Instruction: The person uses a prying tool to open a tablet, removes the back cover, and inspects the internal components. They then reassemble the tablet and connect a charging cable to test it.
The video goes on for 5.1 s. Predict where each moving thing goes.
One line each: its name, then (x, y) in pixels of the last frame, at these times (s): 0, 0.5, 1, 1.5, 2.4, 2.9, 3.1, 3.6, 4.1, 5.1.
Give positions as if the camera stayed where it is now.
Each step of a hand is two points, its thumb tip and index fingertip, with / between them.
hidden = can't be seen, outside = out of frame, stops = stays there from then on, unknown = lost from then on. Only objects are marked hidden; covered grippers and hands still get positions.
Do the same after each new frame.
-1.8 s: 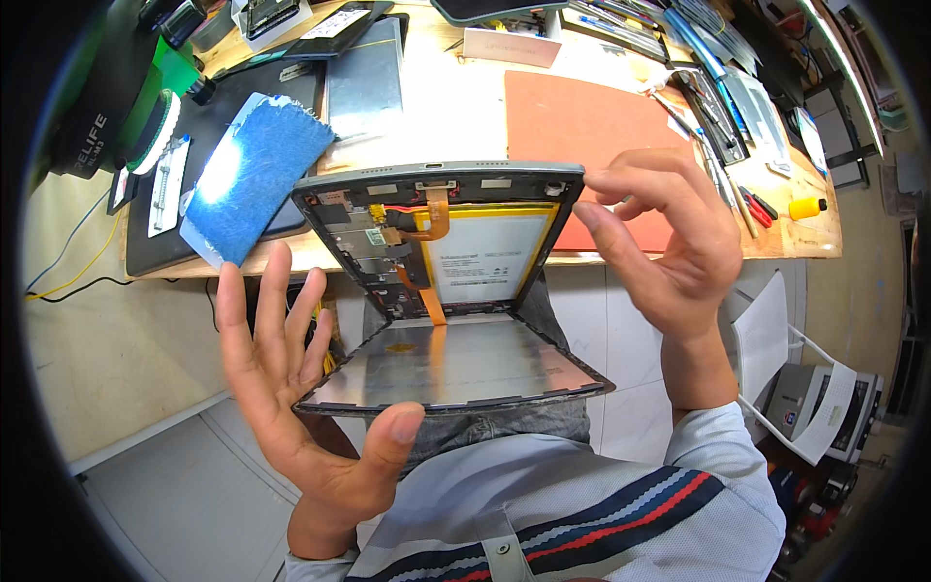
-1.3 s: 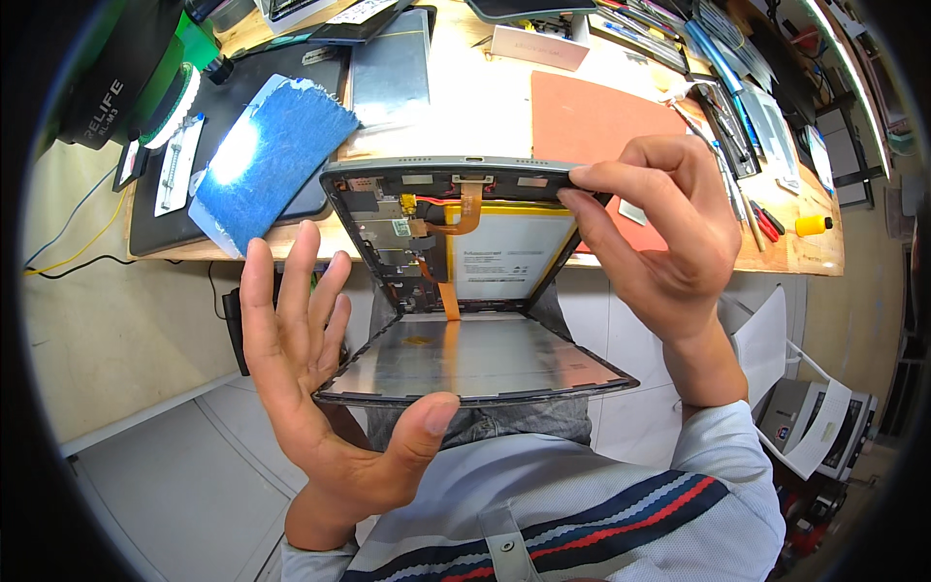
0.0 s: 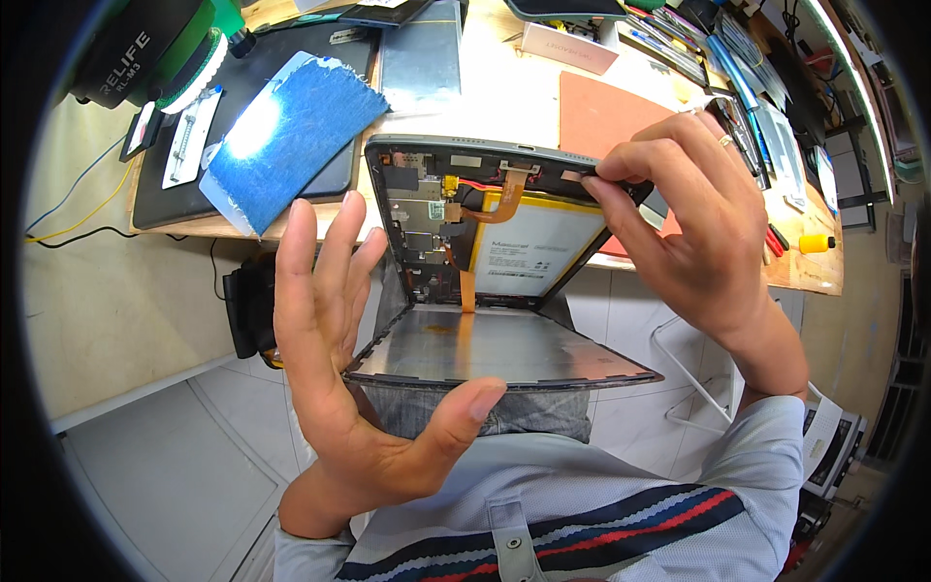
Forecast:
black tablet: (492, 276) (502, 276) (512, 258) (513, 248) (514, 249) (514, 278) (517, 280) (520, 311) (517, 285) (515, 286)
small black prying tool: (653, 212) (653, 212) (683, 187) (647, 169) (631, 141) (628, 160) (627, 160) (614, 195) (668, 151) (568, 138)
left hand: (508, 402)/(283, 209) (499, 392)/(371, 238) (439, 314)/(425, 267) (415, 293)/(431, 173) (421, 316)/(425, 162) (430, 357)/(447, 198) (429, 362)/(449, 199) (436, 401)/(455, 268) (447, 386)/(437, 244) (468, 396)/(388, 231)
right hand: (614, 180)/(628, 175) (656, 166)/(672, 156) (668, 197)/(683, 182) (643, 179)/(645, 155) (619, 161)/(621, 146) (622, 183)/(617, 166) (620, 185)/(615, 170) (622, 224)/(604, 196) (664, 165)/(662, 147) (586, 179)/(592, 171)

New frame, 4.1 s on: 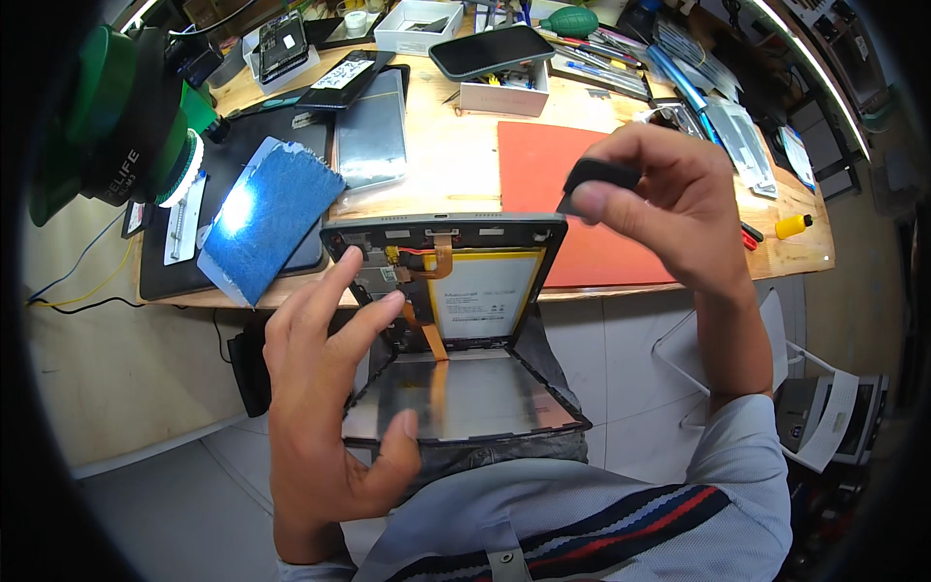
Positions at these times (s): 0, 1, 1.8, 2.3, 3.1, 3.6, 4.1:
small black prying tool: (596, 182) (507, 189) stops
left hand: (407, 420)/(383, 306) (417, 425)/(345, 299) (428, 459)/(338, 321) (426, 462)/(336, 310) (419, 509)/(348, 321) (287, 373)/(326, 340) (301, 389)/(347, 355)
right hand: (578, 202)/(578, 184) (512, 228)/(520, 218) (599, 267)/(589, 256) (581, 316)/(575, 315) (565, 422)/(535, 367) (559, 383)/(533, 365) (560, 374)/(533, 358)

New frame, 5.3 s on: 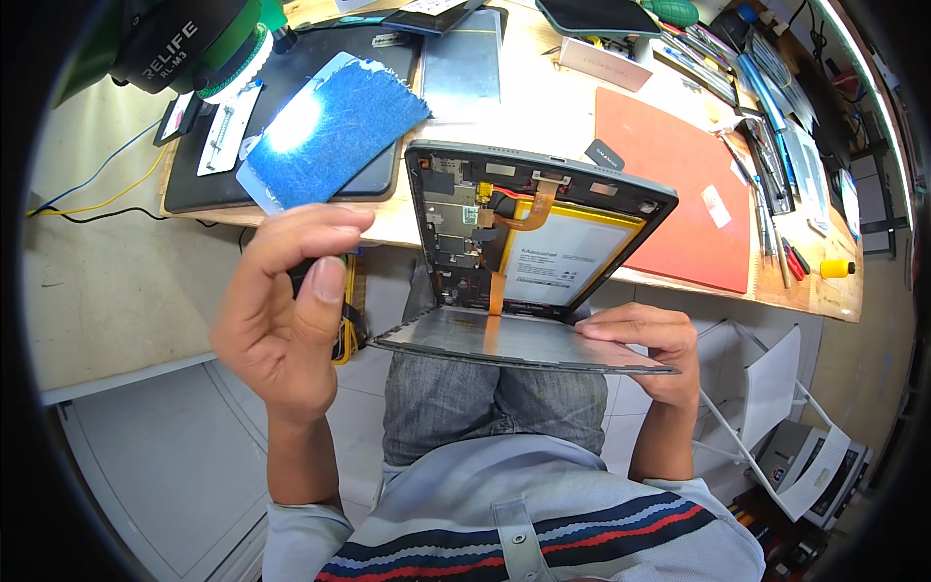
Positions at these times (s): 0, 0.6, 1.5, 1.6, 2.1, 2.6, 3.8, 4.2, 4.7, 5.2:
left hand: (333, 266)/(346, 237) (343, 244)/(344, 218) (377, 216)/(378, 184) (384, 220)/(385, 189) (374, 253)/(384, 226) (359, 292)/(394, 249) (525, 189)/(527, 152) (531, 183)/(527, 148) (511, 158)/(521, 137) (498, 171)/(509, 154)

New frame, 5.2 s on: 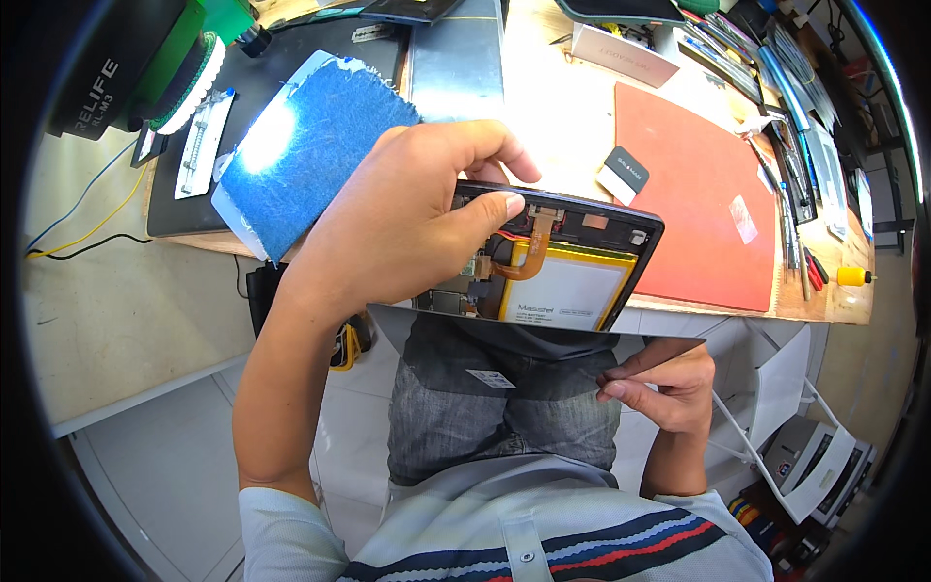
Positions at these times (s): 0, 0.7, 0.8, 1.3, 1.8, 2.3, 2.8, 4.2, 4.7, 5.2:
black tablet: (527, 298) (523, 340) stops
left hand: (504, 198)/(517, 175) (511, 260)/(510, 221) (508, 274)/(507, 235) (464, 312)/(477, 236) (470, 317)/(473, 246) (461, 315)/(478, 250) (461, 318)/(476, 257) (458, 318)/(473, 265) (462, 325)/(474, 266) (465, 327)/(474, 270)
right hand: (607, 394)/(609, 383) (623, 431)/(595, 399) (622, 431)/(595, 398) (619, 434)/(592, 406) (619, 431)/(591, 401) (619, 433)/(589, 400) (613, 427)/(589, 401) (603, 417)/(590, 398) stops

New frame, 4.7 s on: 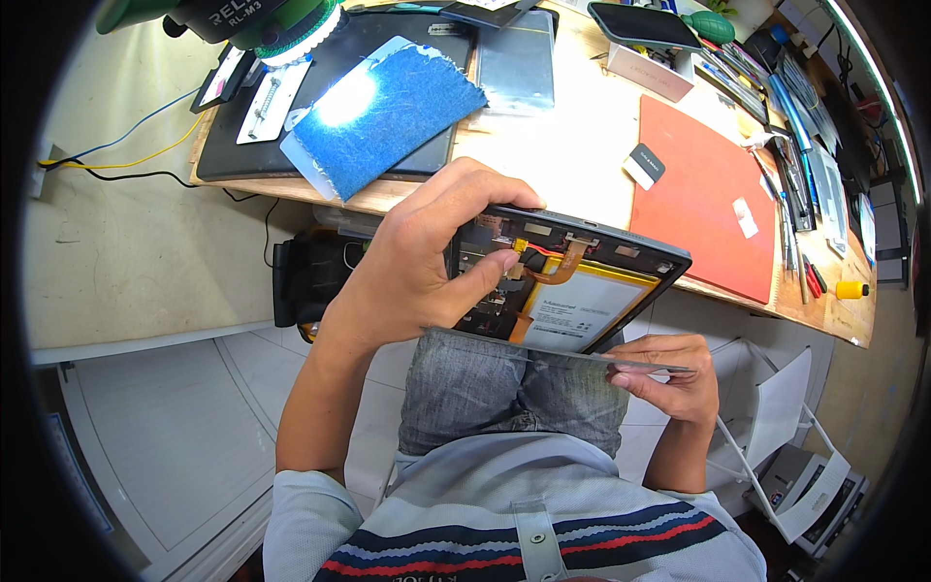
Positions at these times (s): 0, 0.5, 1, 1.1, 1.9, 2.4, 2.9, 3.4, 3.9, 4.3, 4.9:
black tablet: (556, 298) (555, 299) (555, 299) (555, 299) (552, 291) (552, 286) (547, 285) (542, 295) (570, 299) (604, 364) (637, 355)
left hand: (510, 266)/(528, 211) (512, 267)/(528, 214) (498, 262)/(527, 212) (499, 260)/(528, 211) (458, 188)/(501, 196) (439, 213)/(484, 195) (439, 241)/(475, 208) (437, 258)/(463, 211) (410, 299)/(408, 249) (403, 324)/(401, 305) (292, 267)/(289, 278)
right hand: (617, 383)/(609, 362) (617, 383)/(608, 364) (617, 385)/(608, 363) (617, 384)/(608, 362) (619, 361)/(620, 354) (620, 340)/(627, 335) (640, 318)/(647, 307) (636, 309)/(596, 307) (623, 301)/(615, 317) (631, 327)/(650, 337) (664, 320)/(686, 312)

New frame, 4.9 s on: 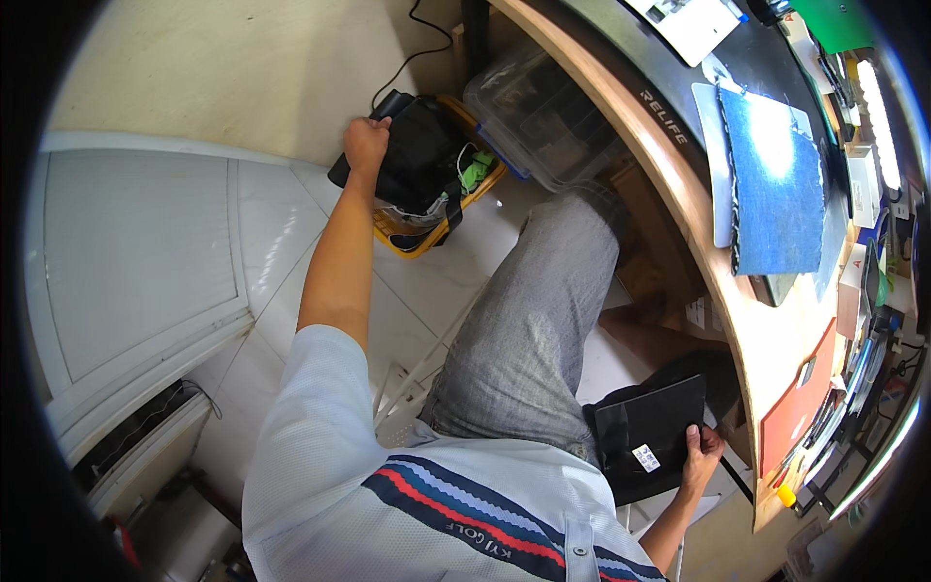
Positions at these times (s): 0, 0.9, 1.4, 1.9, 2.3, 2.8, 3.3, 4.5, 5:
black tablet: (650, 434) (652, 432) (652, 431) (651, 430) (650, 431) (650, 432) (613, 388) (586, 365) (598, 368)
black charging cable: hidden (402, 127) (400, 133) (379, 129) (375, 125) (368, 99) (398, 201) (470, 327) (489, 317)
left hand: (389, 120)/(375, 129) (407, 135)/(397, 138) (401, 143)/(392, 141) (389, 140)/(382, 143) (386, 136)/(381, 140) (382, 108)/(377, 110) (396, 197)/(425, 198) (506, 354)/(519, 335) (527, 342)/(536, 326)
right hand: (691, 427)/(702, 428) (695, 415)/(703, 438) (695, 414)/(702, 438) (694, 415)/(701, 439) (695, 415)/(699, 437) (692, 418)/(698, 434) (669, 382)/(682, 393) (645, 344)/(665, 351) (645, 347)/(657, 352)

